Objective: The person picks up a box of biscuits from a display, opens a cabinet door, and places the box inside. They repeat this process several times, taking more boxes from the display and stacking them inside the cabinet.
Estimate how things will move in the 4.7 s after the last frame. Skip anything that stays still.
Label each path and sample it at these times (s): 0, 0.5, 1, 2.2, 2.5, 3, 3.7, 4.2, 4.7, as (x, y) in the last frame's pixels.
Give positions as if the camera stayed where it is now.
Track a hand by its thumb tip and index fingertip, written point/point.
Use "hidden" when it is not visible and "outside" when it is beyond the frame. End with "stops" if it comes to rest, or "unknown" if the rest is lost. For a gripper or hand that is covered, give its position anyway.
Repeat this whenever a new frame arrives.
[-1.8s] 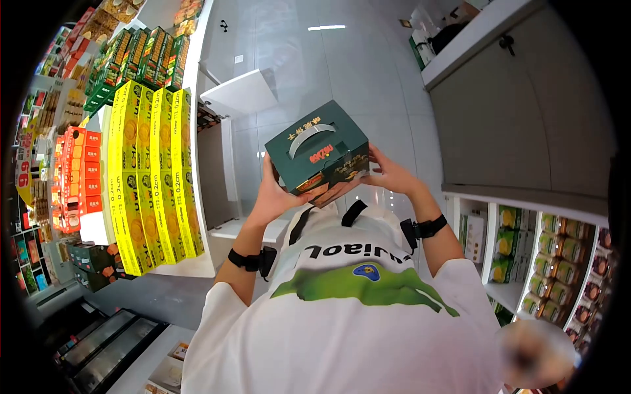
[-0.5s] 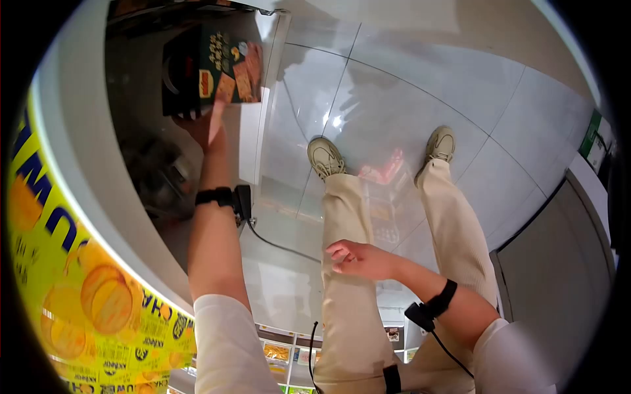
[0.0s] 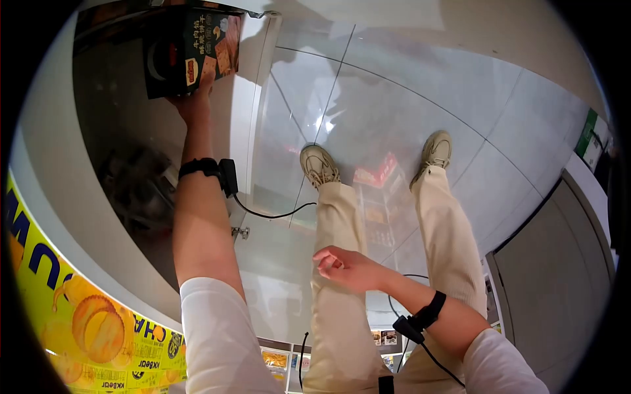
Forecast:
left hand: (213, 69)/(168, 76) (319, 252)/(310, 226) outside/(345, 388) outside/(336, 390) (317, 392)/(314, 387) (256, 377)/(252, 372) (183, 376)/(180, 370) (136, 361)/(133, 355) (109, 354)/(106, 348)
right hand: (325, 271)/(319, 257) (452, 320)/(448, 306) (550, 384)/(546, 377) outside outside outside outside unknown

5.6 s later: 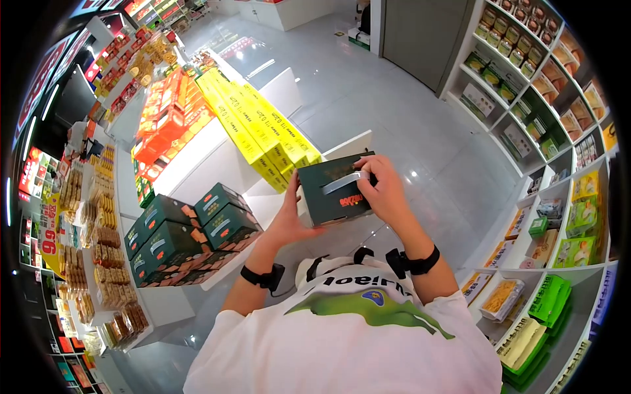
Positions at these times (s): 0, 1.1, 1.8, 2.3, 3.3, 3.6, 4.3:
dark green biscuit box with handle: (335, 189) (426, 73) (386, 41) (345, 33) (282, 145) (265, 154) (251, 154)
left hand: (323, 228)/(294, 168) (420, 68)/(397, 51) (399, 46)/(369, 39) (352, 32)/(326, 31) (285, 142)/(286, 150) (265, 152)/(264, 162) (249, 155)/(247, 164)
right hand: (363, 175)/(367, 175) (444, 81)/(439, 69) (404, 36)/(380, 28) (361, 29)/(341, 23) (323, 115)/(324, 123) (325, 119)/(326, 124) (326, 120)/(326, 125)

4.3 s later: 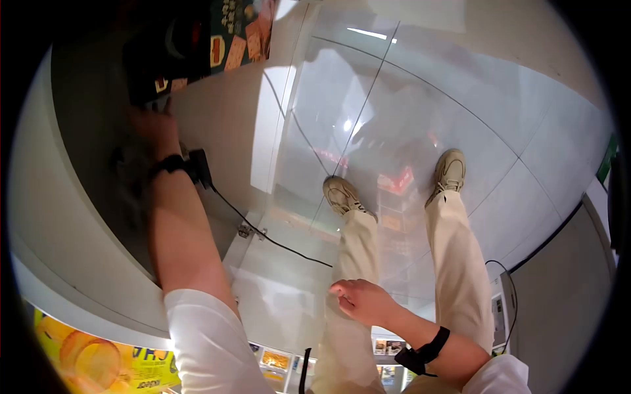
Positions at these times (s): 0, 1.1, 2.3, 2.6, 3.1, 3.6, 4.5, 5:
dark green biscuit box with handle: (158, 72) (147, 56) hidden hidden hidden hidden hidden hidden
left hand: (133, 106)/(135, 104) (193, 77)/(206, 81) outside outside (341, 393)/(343, 390) (281, 380)/(288, 380) (192, 345)/(194, 343) (152, 334)/(154, 331)
right hand: (343, 297)/(335, 288) (354, 292)/(347, 283) outside outside outside (231, 391)/(229, 386) (179, 375)/(179, 371) (82, 351)/(77, 350)

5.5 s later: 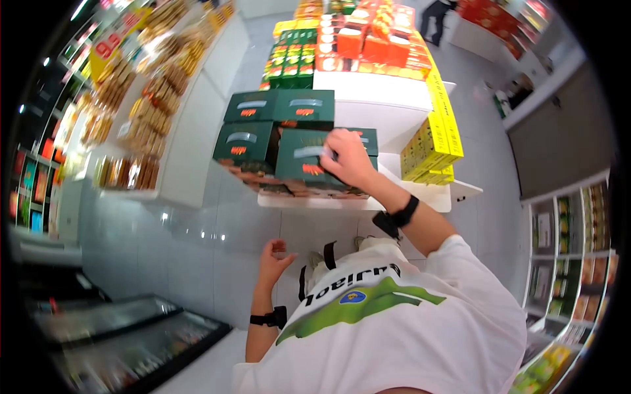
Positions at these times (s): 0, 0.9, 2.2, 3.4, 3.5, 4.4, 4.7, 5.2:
dark green biscuit box with handle: (311, 162) (492, 298) (559, 207) (517, 111) (505, 108) (422, 126) (403, 129) (393, 129)
left hand: (294, 253)/(283, 239) (485, 307)/(514, 273) (559, 209)/(565, 193) (524, 118)/(515, 101) (513, 113)/(505, 97) (424, 134)/(411, 134) (403, 135)/(391, 136) (391, 135)/(379, 137)
right hand: (325, 153)/(332, 150) (509, 307)/(520, 301) (563, 223)/(571, 211) (523, 116)/(517, 105) (509, 113)/(502, 106) (459, 139)/(456, 142) (453, 152)/(451, 156) (452, 151)/(450, 154)

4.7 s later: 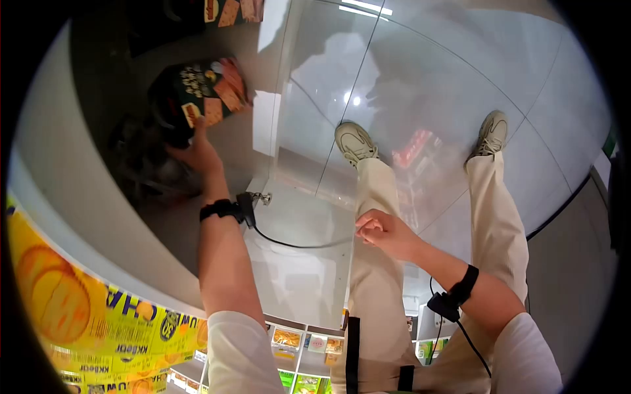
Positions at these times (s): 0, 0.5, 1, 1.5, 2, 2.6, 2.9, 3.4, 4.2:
dark green biscuit box with handle: (199, 97) (186, 79) (184, 78) hidden hidden hidden hidden hidden hidden
left hand: (204, 113)/(166, 128) (191, 94)/(160, 107) (259, 159)/(246, 148) (390, 387)/(386, 370) outside (397, 383)/(395, 378) (375, 379)/(373, 374) (313, 375)/(310, 370) (223, 350)/(221, 346)
right hand: (365, 231)/(359, 224) (366, 221)/(358, 221) (469, 245)/(458, 233) unknown

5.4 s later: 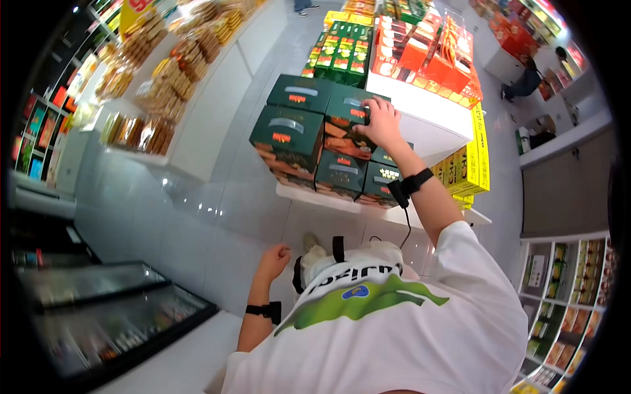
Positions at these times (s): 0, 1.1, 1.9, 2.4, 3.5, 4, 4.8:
dark green biscuit box with handle: (353, 119) (406, 155) (481, 311) (515, 298) (554, 253) (555, 202) (484, 146)
left hand: (288, 253)/(288, 246) (329, 230)/(335, 215) (467, 319)/(502, 281) (516, 295)/(535, 285) (556, 259)/(564, 237) (556, 206)/(560, 184) (495, 149)/(485, 135)
right hand: (358, 127)/(364, 103) (407, 181)/(432, 156) (486, 332)/(498, 329) (526, 306)/(531, 308) (560, 264)/(567, 248) (563, 210)/(566, 194) (497, 148)/(489, 140)

